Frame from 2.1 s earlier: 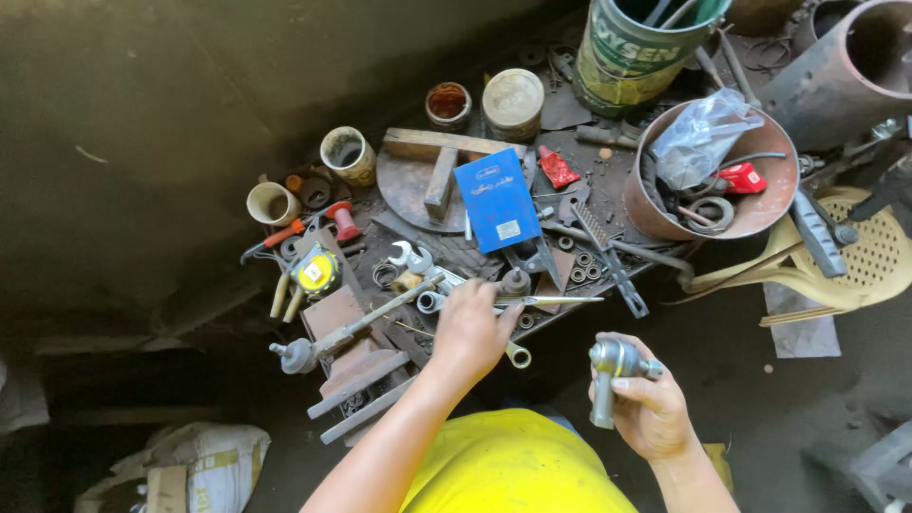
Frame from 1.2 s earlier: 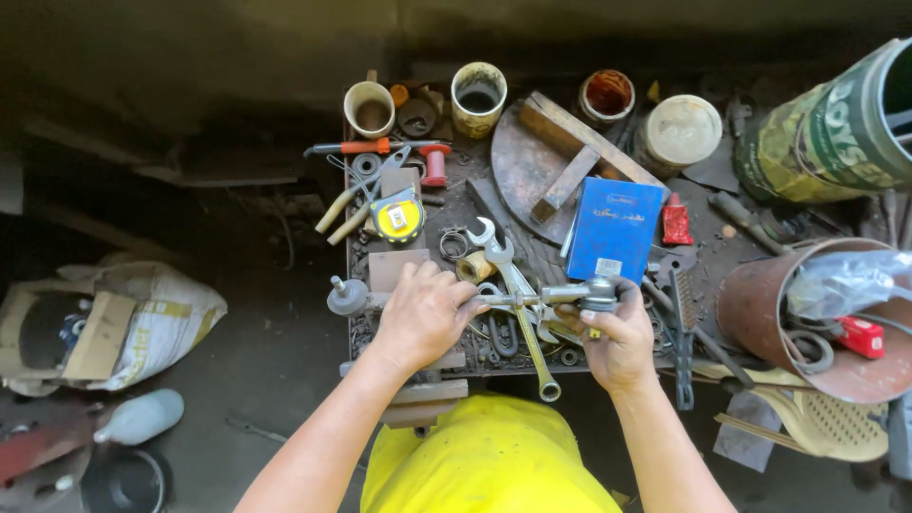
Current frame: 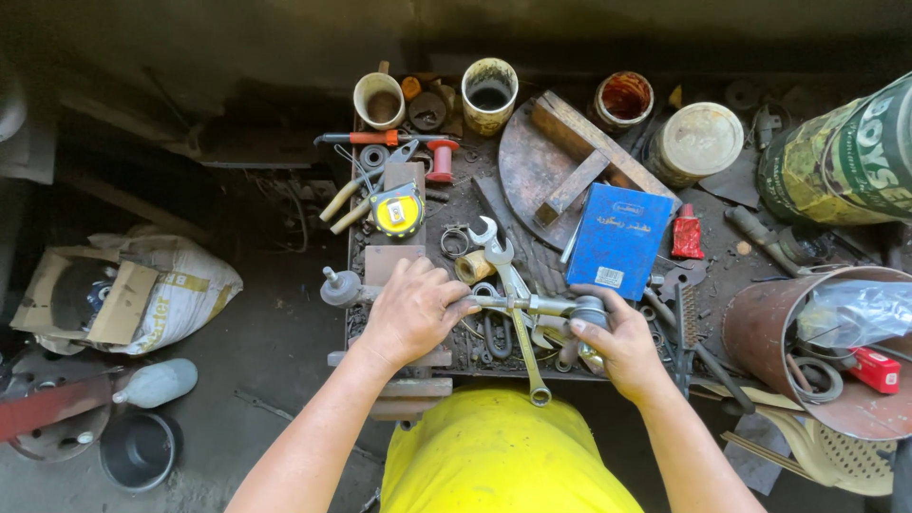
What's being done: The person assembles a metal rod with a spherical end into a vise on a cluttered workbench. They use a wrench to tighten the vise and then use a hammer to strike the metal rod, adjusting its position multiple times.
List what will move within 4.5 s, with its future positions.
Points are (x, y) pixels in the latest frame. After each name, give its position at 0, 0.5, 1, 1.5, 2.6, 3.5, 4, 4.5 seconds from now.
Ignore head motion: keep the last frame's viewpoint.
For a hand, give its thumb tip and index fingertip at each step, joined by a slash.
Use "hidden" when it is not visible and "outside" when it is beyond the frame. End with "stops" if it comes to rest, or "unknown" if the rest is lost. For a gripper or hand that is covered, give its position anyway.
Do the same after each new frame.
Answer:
right hand: (570, 327)/(573, 288) (585, 329)/(576, 321) (594, 288)/(585, 290) (581, 312)/(580, 284) (567, 323)/(574, 321) (572, 321)/(566, 289) (561, 316)/(563, 302) (559, 325)/(560, 297)

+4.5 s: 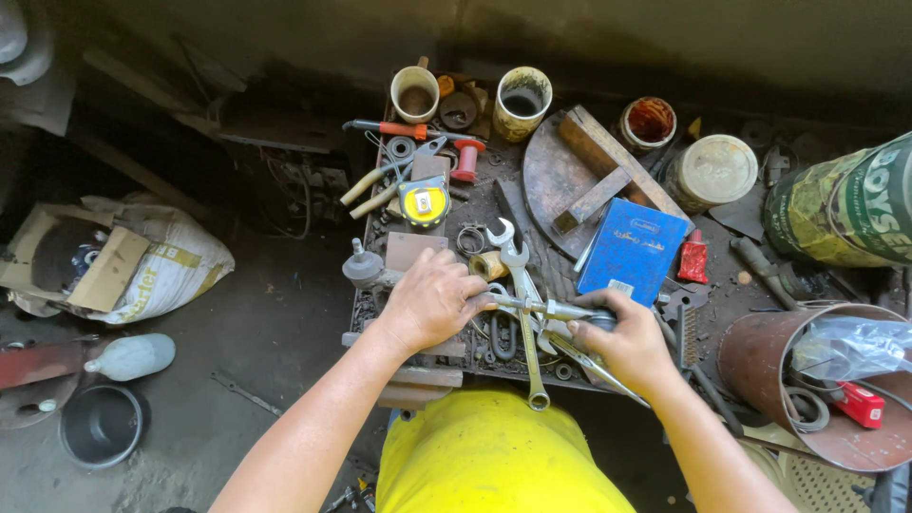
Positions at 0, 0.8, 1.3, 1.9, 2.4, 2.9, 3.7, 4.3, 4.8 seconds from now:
right hand: (573, 330)/(575, 303) (626, 288)/(605, 288) (624, 297)/(601, 317) (640, 287)/(617, 345) (632, 331)/(640, 283) (609, 358)/(628, 298) (595, 352)/(627, 297) (629, 295)/(608, 310) (627, 295)/(603, 327)

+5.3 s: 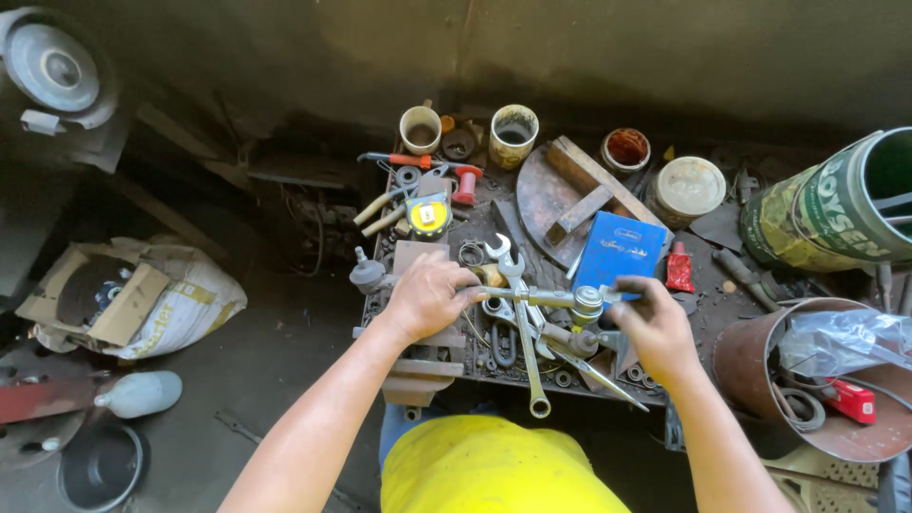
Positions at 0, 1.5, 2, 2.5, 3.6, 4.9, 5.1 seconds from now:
right hand: (611, 311)/(616, 281) (608, 331)/(605, 273) (591, 340)/(593, 289) (589, 337)/(588, 293) (602, 271)/(575, 315) (578, 318)/(577, 298) (581, 314)/(579, 294)

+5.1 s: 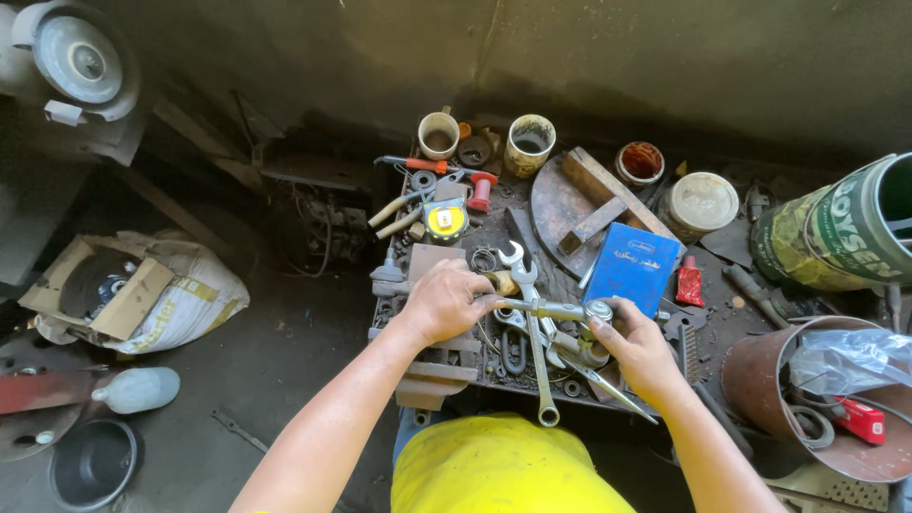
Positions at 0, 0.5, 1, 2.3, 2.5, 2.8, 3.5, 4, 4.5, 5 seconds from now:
silver ball-joint tie rod end: (589, 312) (587, 315) (584, 318) (584, 328) (577, 331) (552, 350) (547, 378) stops
metal rod with grey ball joint: (457, 295) (458, 296) (456, 299) (455, 305) (440, 316) (413, 365) (408, 374) stops
left hand: (498, 303)/(487, 302) (500, 304)/(489, 302) (506, 307)/(488, 308) (388, 271)/(397, 274) (363, 289)/(366, 280) (346, 341)/(341, 353) (352, 349)/(351, 351) stops
right hand: (595, 322)/(592, 303) (632, 302)/(607, 330) (591, 314)/(589, 285) (566, 339)/(591, 294) (560, 344)/(596, 287) (538, 369)/(563, 301) (526, 394)/(570, 330) (526, 398)/(561, 331) (533, 394)/(541, 334) (530, 392)/(542, 337)

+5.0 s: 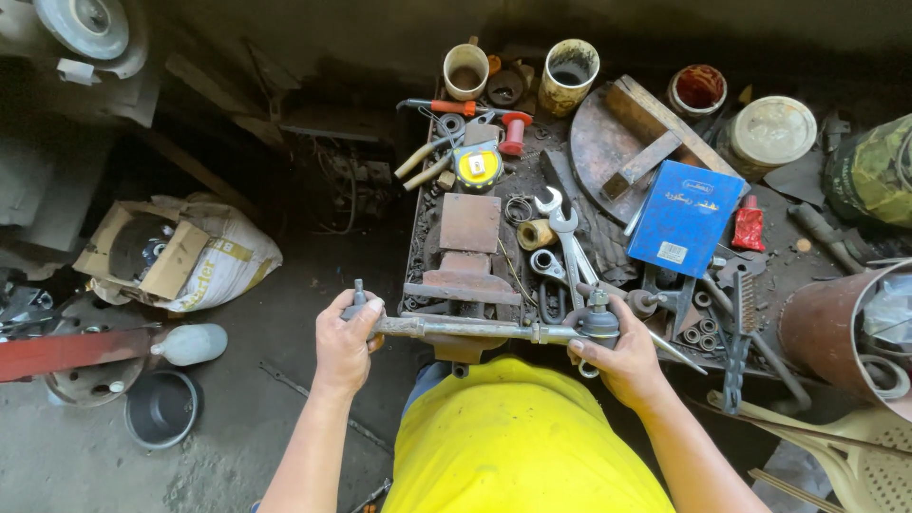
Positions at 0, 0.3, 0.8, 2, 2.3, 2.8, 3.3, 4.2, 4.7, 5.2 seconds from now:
silver ball-joint tie rod end: (590, 328) (589, 328) (590, 328) (592, 327) (591, 327) (584, 320) (583, 262) (570, 239) (573, 234) (567, 243)
metal rod with grey ball joint: (443, 328) (442, 327) (443, 329) (436, 339) (450, 338) (435, 319) (450, 253) (454, 242) stops
left hand: (382, 299)/(379, 302) (382, 301)/(379, 303) (379, 303)/(377, 309) (528, 340)/(527, 334) (451, 361)/(406, 318) (378, 283)/(372, 301) (389, 219)/(387, 225) (400, 215)/(398, 221) stops
right hand: (570, 343)/(582, 287) (568, 344)/(582, 288) (573, 345)/(579, 292) (568, 345)/(581, 300) (576, 343)/(583, 300) (563, 337)/(577, 297) (565, 271)/(578, 238) (526, 259)/(529, 228) (527, 262)/(530, 234) (528, 265)/(534, 242)

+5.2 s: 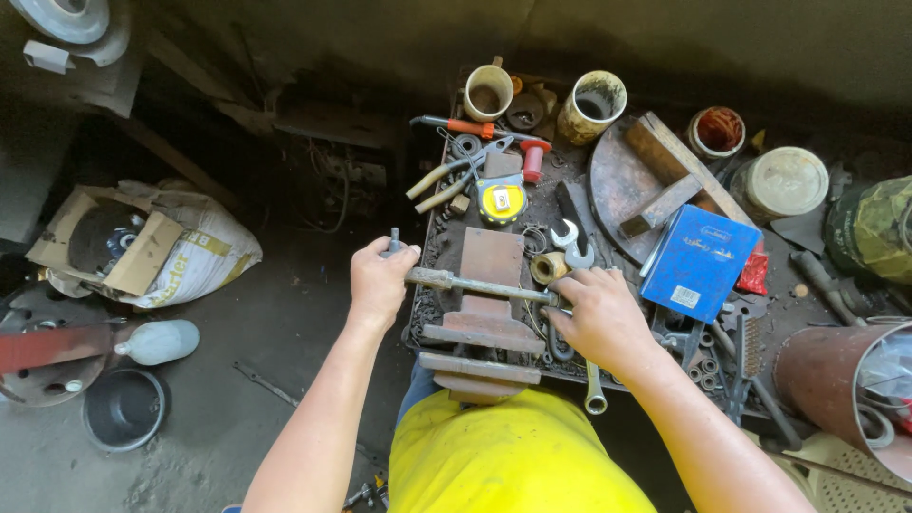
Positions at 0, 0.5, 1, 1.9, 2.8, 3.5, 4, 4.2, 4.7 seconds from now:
silver ball-joint tie rod end: (591, 295) (582, 299) (605, 298) (597, 304) (568, 303) (584, 312) (585, 316) (586, 315) (598, 311)
metal rod with grey ball joint: (473, 285) (473, 285) (479, 287) (472, 291) (451, 292) (468, 288) (465, 294) (463, 295) (472, 294)
large combination wrench: (589, 333) (589, 333) (586, 327) (592, 443) (570, 409) (554, 400) (564, 414) stops
left hand: (411, 248)/(409, 251) (412, 250)/(408, 252) (422, 250)/(414, 255) (404, 239)/(394, 280) (397, 256)/(398, 279) (407, 232)/(407, 264) (406, 241)/(399, 278) (410, 248)/(401, 280) (412, 262)/(418, 262)
right hand: (548, 312)/(555, 289) (559, 326)/(566, 277) (584, 372)/(600, 378) (608, 495)/(585, 470) (583, 452)/(566, 438) (559, 459)/(555, 416) (566, 448)/(559, 427) (567, 445)/(558, 422) (562, 442)/(550, 428)

